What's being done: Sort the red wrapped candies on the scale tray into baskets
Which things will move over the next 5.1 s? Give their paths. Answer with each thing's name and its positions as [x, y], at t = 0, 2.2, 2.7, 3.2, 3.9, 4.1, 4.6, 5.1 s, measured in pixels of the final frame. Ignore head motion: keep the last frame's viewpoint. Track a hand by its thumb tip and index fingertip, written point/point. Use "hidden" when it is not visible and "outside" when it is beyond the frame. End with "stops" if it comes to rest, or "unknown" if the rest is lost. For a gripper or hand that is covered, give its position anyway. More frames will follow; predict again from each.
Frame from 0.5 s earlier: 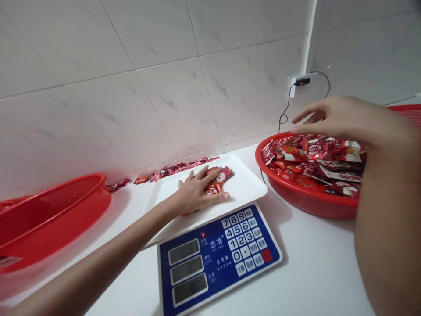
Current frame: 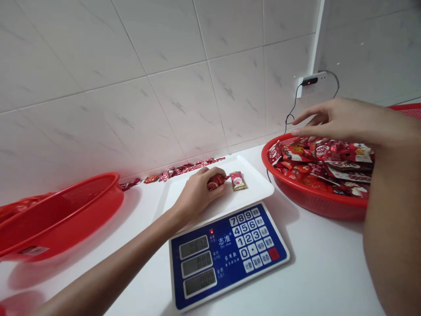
flat red packet with gold picture: hidden hidden hidden [271, 120] [184, 167] [186, 169] [195, 170] [201, 193]
red packet with gold lettering: hidden hidden hidden [266, 98] [209, 150] [206, 151] [221, 144] [221, 137]
red packet with white floral emblem: hidden hidden hidden [294, 140] [232, 173] [226, 179] [245, 166] [248, 161]
right hand: [291, 131]/[294, 126] [303, 177]/[290, 155] [309, 147]/[298, 137] [268, 122]/[264, 106] [208, 156]/[206, 151] [200, 157]/[200, 152] [224, 148]/[220, 143] [224, 140]/[219, 133]

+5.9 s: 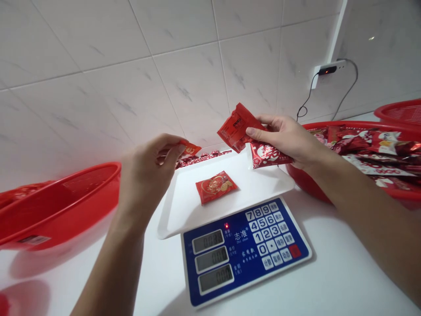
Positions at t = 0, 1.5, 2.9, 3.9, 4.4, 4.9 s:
red packet with gold lettering: [239, 128] [213, 146] [216, 154] [200, 175] stops
red packet with white floral emblem: [268, 154] [248, 176] [253, 179] [262, 164] [254, 183] [248, 186]
small orange-red candy: [188, 149] hidden [187, 167] [175, 162] [192, 169] [206, 172]
small dark red candy: hidden hidden hidden [250, 143] [226, 159] [222, 159]
left hand: [181, 147]/[186, 146] [212, 150]/[207, 159] [216, 164]/[211, 170] [201, 156]/[196, 153] [223, 167]/[220, 159] [223, 165]/[217, 167]
right hand: [242, 130]/[236, 123] [222, 145]/[211, 138] [222, 164]/[221, 165] [243, 150]/[236, 138] [222, 156]/[218, 146] [218, 150]/[213, 155]

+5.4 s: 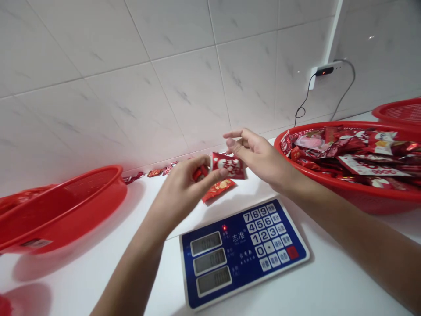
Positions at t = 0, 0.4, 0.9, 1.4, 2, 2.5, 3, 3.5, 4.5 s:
flat red packet with gold picture: [219, 190] [219, 190] [219, 190] [219, 190] [219, 190] [219, 190] [219, 190] [219, 190] [175, 178]
red packet with white floral emblem: [229, 166] [214, 181] [214, 181] [214, 181] [214, 181] [214, 181] [214, 181] [214, 181] [172, 168]
small orange-red candy: [199, 173] [178, 170] [171, 163] [179, 165] [193, 196] [183, 202] [183, 202] [183, 202] [153, 202]
red candy with black and white lettering: hidden hidden hidden hidden hidden hidden [310, 132] [315, 146] [312, 147]
red packet with white ends: hidden hidden hidden hidden hidden hidden [344, 112] [342, 123] [340, 132]
left hand: [229, 169]/[211, 184] [203, 166]/[193, 173] [195, 156]/[191, 165] [205, 158]/[198, 169] [202, 173]/[196, 176] [183, 159]/[182, 162] [184, 159]/[183, 164] [193, 160]/[189, 160] [180, 170]/[181, 170]
right hand: [224, 137]/[223, 138] [234, 135]/[233, 132] [233, 138]/[231, 134] [232, 140]/[229, 137] [258, 142]/[256, 138] [316, 158]/[301, 149] [329, 125]/[327, 119] [328, 132]/[330, 130] [331, 136]/[330, 136]

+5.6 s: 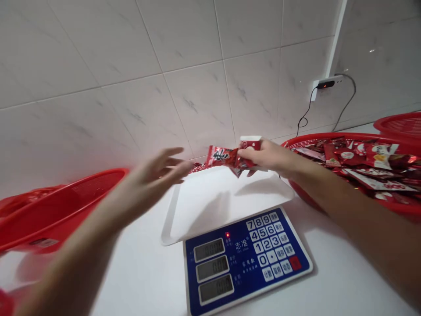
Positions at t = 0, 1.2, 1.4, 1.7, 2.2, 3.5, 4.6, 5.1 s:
red candy with black and white lettering: [220, 157] [219, 192] stops
small dark red foil candy: [238, 165] [233, 170] [229, 174] [222, 172] [223, 169] [210, 183] stops
red packet with white ends: [250, 147] [259, 145] [255, 149] [249, 156] [248, 156] [242, 162] [223, 172] [225, 177]
left hand: [201, 162]/[192, 154] [230, 173]/[227, 174] [237, 178]/[231, 179] [229, 174]/[225, 177] [225, 170]/[220, 178] [218, 174]/[212, 169] [215, 173]/[212, 173] [225, 179]/[219, 176]
right hand: [235, 157]/[239, 157] [229, 152]/[235, 149] [221, 159]/[229, 156] [221, 172]/[225, 162] [222, 179]/[225, 165] [228, 176]/[228, 173] [228, 186]/[217, 174] [232, 183]/[223, 167]

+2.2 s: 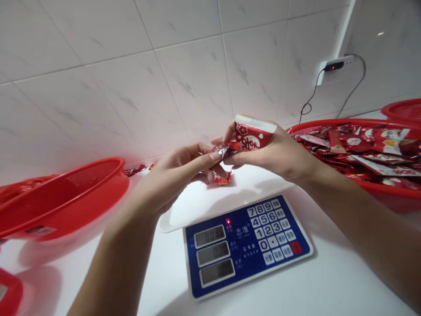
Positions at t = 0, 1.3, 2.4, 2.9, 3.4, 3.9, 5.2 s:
small dark red foil candy: [224, 152] [209, 169] [209, 169] [209, 169] [209, 169] [209, 169] hidden
red packet with white ends: [253, 134] [244, 145] [224, 156] [225, 162] [219, 157] [234, 166] [234, 166]
left hand: [226, 153]/[220, 162] [218, 159]/[211, 155] [215, 158]/[212, 159] [226, 165]/[218, 162] [221, 158]/[212, 161] [209, 153]/[206, 155] [206, 131]/[214, 142]
right hand: [223, 163]/[226, 148] [229, 161]/[228, 158] [229, 171]/[216, 160] [232, 170]/[223, 154] [295, 148]/[298, 139] unknown

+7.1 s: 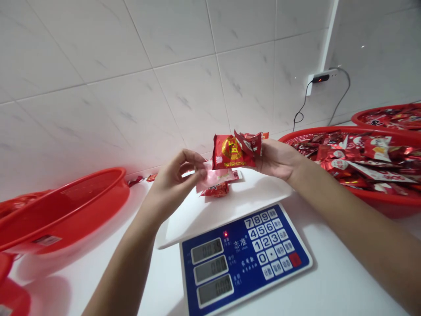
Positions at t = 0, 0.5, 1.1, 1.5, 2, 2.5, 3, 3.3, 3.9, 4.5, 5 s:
puffy red packet with gold emblem: [232, 151] [231, 156] [235, 152] [225, 159] [221, 168] [212, 158] [208, 171] [213, 169] stops
bunch of red and orange candies: [254, 144] [252, 146] [256, 142] [248, 145] [244, 160] [248, 158] [255, 150] [255, 149] [253, 153] [252, 154] [257, 148]
left hand: [211, 173]/[204, 168] [213, 176]/[198, 166] [209, 168]/[198, 162] [224, 169]/[212, 156] [222, 174]/[208, 161] [214, 167]/[193, 154] [206, 170]/[195, 163] [196, 159]/[185, 154] [205, 161]/[194, 158] [207, 161]/[196, 158] [203, 187]/[207, 184]
right hand: [239, 143]/[235, 139] [238, 146]/[236, 143] [243, 141]/[238, 141] [232, 144]/[225, 143] [230, 153]/[229, 155] [232, 152]/[235, 154] [239, 140]/[241, 145] [240, 138]/[242, 142] [235, 143]/[236, 144] [233, 143]/[234, 146] [240, 136]/[242, 139]

